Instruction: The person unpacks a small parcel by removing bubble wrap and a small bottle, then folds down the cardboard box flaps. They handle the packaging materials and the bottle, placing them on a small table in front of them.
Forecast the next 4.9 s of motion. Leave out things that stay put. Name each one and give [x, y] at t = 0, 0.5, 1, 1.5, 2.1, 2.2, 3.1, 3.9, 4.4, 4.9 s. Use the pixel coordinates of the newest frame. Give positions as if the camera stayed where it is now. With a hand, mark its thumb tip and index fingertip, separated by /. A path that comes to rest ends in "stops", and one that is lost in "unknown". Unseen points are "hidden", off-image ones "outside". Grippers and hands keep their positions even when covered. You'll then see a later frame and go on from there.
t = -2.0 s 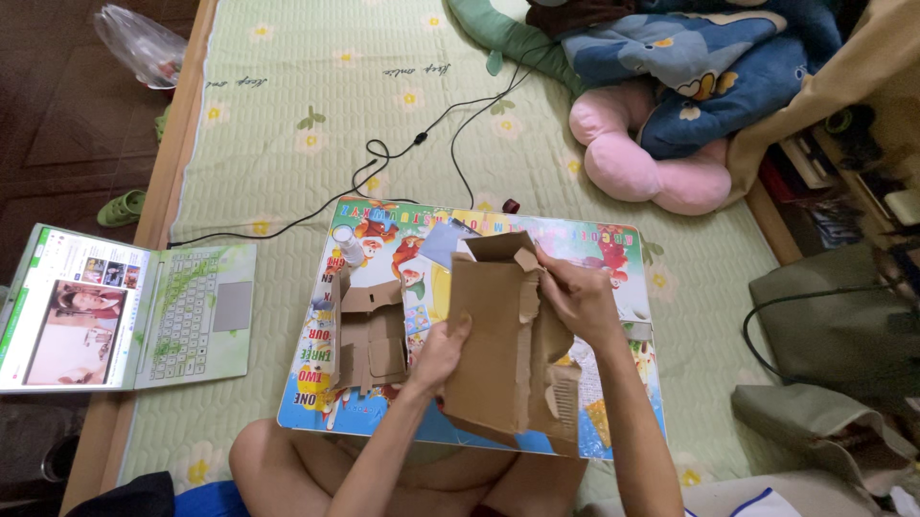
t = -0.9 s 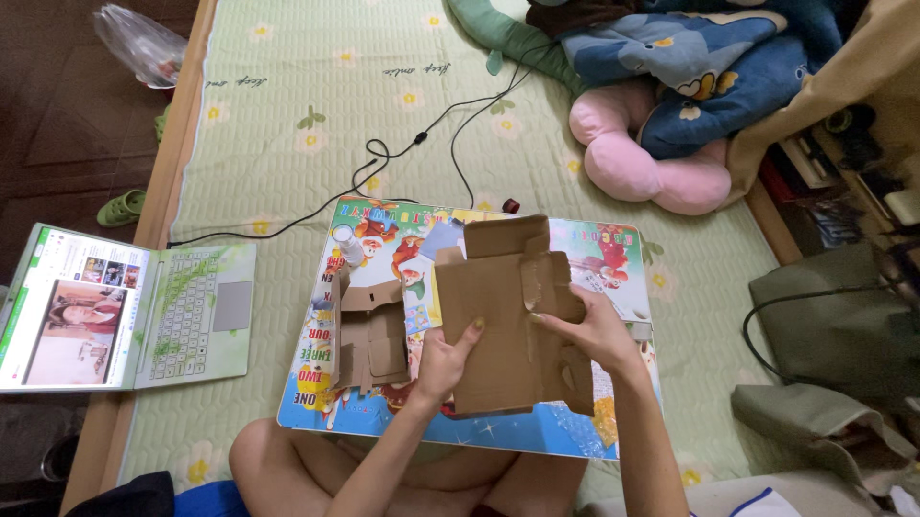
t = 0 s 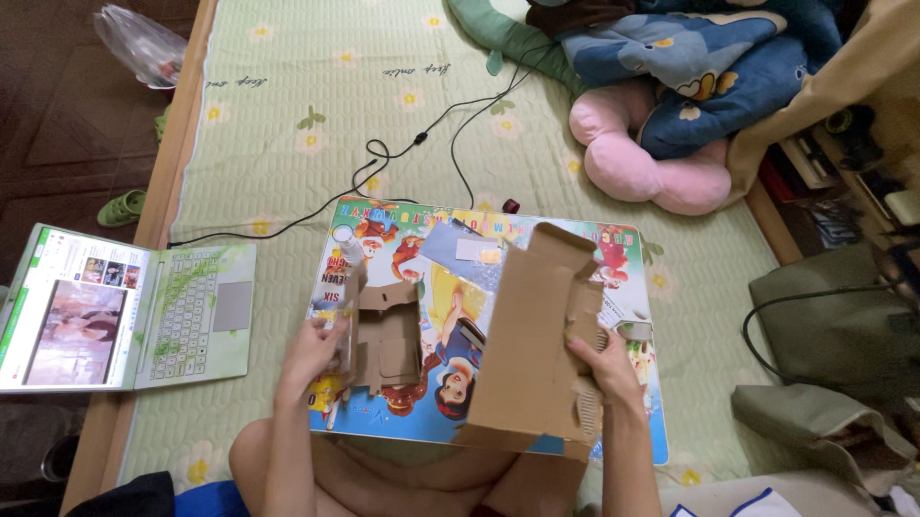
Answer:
large flattened cardboard box: [535, 342] [410, 323] [423, 309] [452, 316] [442, 296] [456, 291] [439, 430] [475, 353] [543, 343] [535, 436]
small cardboard box with label: [381, 335] [365, 331] [373, 309] [399, 331] [395, 296] [403, 317] [460, 295] [428, 310] [428, 320] [405, 305]
left hand: [341, 319]/[331, 324] [349, 314]/[350, 324] [377, 312]/[384, 314] [399, 317]/[402, 315] [401, 303]/[415, 306] [399, 302]/[413, 302] [428, 320]/[438, 323] [422, 311]/[425, 307] [420, 310]/[423, 307] [388, 289]/[393, 288]
right hand: [572, 342]/[573, 321] [431, 317]/[408, 302] [450, 301]/[434, 296] [465, 305]/[445, 292] [473, 286]/[459, 275] [479, 285]/[468, 270] [448, 392]/[456, 368] [468, 313]/[454, 301] [481, 317]/[467, 301] [473, 379]/[449, 343]

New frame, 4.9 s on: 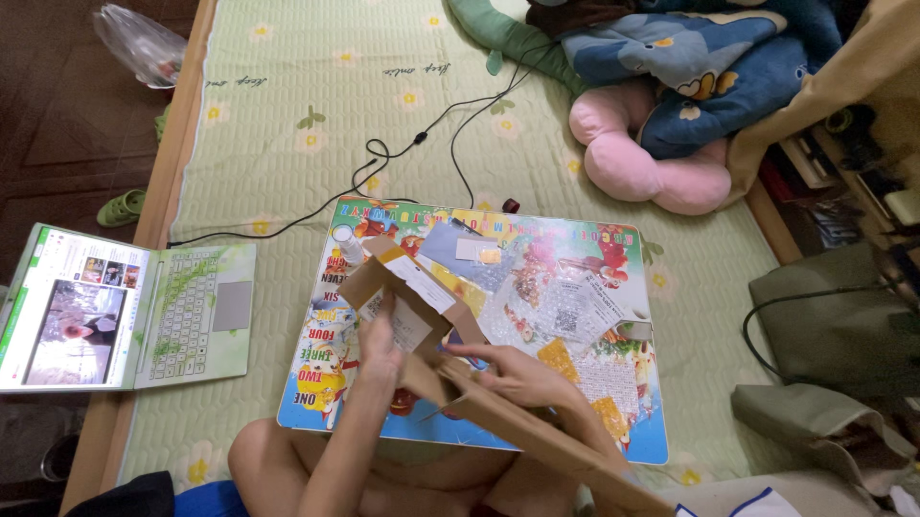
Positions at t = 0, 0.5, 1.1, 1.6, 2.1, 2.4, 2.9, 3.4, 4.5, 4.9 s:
large flattened cardboard box: [535, 435] [554, 367] [448, 324] [448, 309] [417, 261] [420, 278] [400, 267] [436, 304] [420, 313] [444, 322]
small cardboard box with label: [405, 304] [435, 319] hidden hidden hidden hidden hidden hidden hidden hidden
bubble wrap with yellow tape: [561, 348] [561, 348] [561, 348] [561, 348] [561, 348] [561, 348] [561, 348] [561, 348] [569, 341] [629, 280]
thin cardboard scrap: hidden hidden hidden hidden hidden hidden [439, 393] [477, 299] [416, 314] [435, 324]
left hand: [388, 288]/[393, 288] [433, 301]/[432, 297] [412, 312]/[441, 309] [431, 307]/[431, 297] [385, 261]/[388, 250] [393, 279]/[397, 271] [387, 273]/[386, 269] [424, 305]/[419, 296] [398, 314]/[398, 305] [420, 319]/[423, 311]
right hand: [473, 378]/[449, 342] [483, 332]/[470, 322] [460, 289]/[497, 280] [469, 267]/[500, 260] [438, 404]/[433, 378] [431, 395]/[436, 364] [440, 394]/[449, 388] [483, 300]/[490, 297] [576, 304]/[584, 296] [639, 280]/[637, 267]

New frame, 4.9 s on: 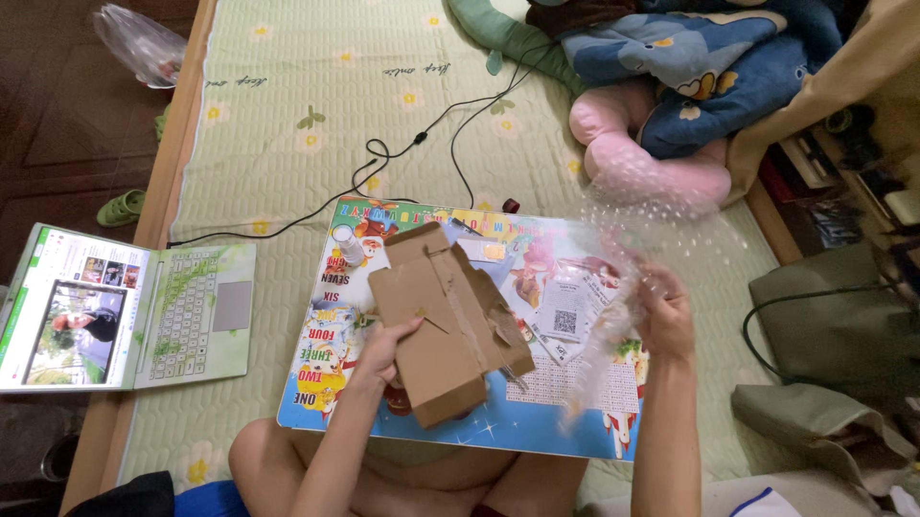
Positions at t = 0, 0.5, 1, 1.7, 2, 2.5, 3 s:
large flattened cardboard box: [443, 322] [443, 338] [454, 333] [465, 323] [468, 320] [454, 299] [453, 313]
bubble wrap with yellow tape: [625, 280] [463, 347] [471, 330] [482, 319] [495, 310] [465, 308] [463, 314]
left hand: [418, 319]/[422, 311] [417, 325]/[424, 318] [415, 308]/[431, 321] [450, 329]/[460, 304] [455, 325]/[465, 298] [427, 281]/[455, 281] [438, 302]/[445, 297]
right hand: [637, 280]/[635, 268] [493, 294]/[485, 298] [498, 297]/[498, 291] [519, 300]/[504, 262] [532, 277]/[509, 246] [494, 363]/[481, 316] [476, 350]/[474, 320]

